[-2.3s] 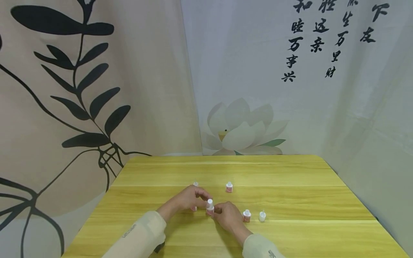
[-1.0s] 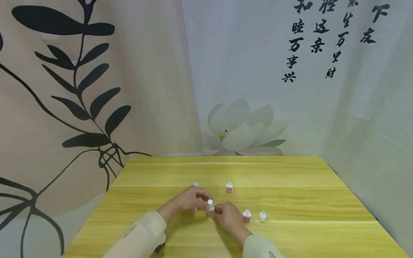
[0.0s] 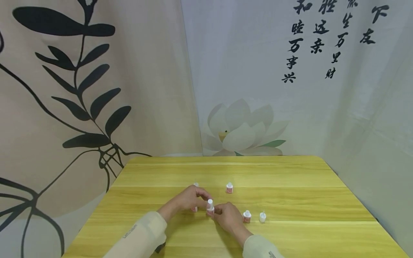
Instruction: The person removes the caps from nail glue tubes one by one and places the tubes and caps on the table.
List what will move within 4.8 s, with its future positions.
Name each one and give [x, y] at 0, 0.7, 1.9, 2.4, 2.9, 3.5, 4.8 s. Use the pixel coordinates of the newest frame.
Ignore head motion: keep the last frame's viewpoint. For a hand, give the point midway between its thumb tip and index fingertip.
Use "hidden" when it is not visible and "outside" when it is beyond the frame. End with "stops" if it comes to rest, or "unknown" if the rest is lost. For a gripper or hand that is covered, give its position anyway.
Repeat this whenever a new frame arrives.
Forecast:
white nail glue brush cap: [210, 203] [209, 198] [206, 196] [204, 195] [204, 195] [203, 193] [202, 192]
left hand: [208, 203] [206, 200] [203, 195] [201, 195] [201, 194] stops

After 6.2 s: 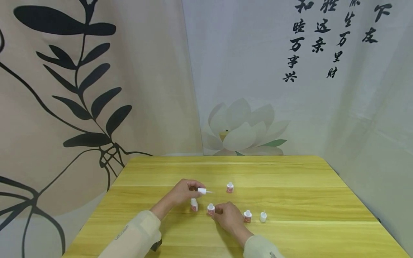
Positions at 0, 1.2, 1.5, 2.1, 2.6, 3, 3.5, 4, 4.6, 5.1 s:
white nail glue brush cap: [202, 191] [200, 187] [200, 186] [200, 186] [200, 186] [200, 185] stops
left hand: [200, 192] [199, 188] [199, 187] [198, 187] [198, 187] [198, 186] [198, 185] stops

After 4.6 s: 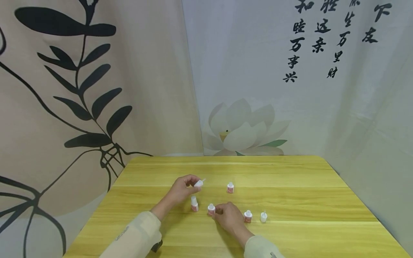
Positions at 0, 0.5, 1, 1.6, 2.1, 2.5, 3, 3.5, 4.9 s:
white nail glue brush cap: [199, 184] [198, 183] [196, 181] [191, 180] [185, 182] [181, 184] [178, 189] [176, 193] [178, 201]
left hand: [197, 185] [196, 184] [195, 181] [189, 180] [184, 183] [180, 185] [176, 190] [175, 195] [177, 203]

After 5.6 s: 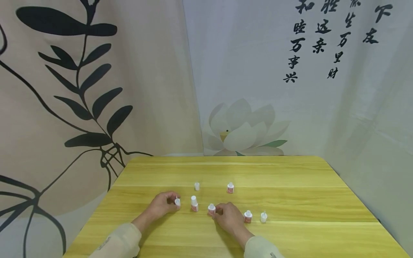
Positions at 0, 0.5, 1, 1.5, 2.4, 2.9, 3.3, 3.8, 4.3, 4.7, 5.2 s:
left hand: [177, 203] [177, 203] [173, 200] [166, 187] [180, 199] [187, 204] [188, 205] [189, 205] [190, 205] [192, 206] [195, 209]
right hand: [209, 213] [209, 213] [210, 214] [207, 211] [199, 189] [195, 192] [191, 194] [188, 197] stops

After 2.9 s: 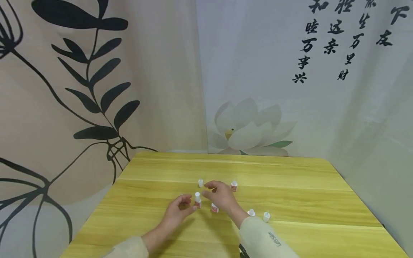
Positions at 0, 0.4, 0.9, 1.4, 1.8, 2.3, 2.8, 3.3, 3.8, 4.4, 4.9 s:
left hand: [191, 201] [192, 201] [193, 201] [194, 202] [196, 203] [199, 205] stops
right hand: [199, 189] [195, 191] [193, 194] [193, 195] [193, 195] [195, 196] stops

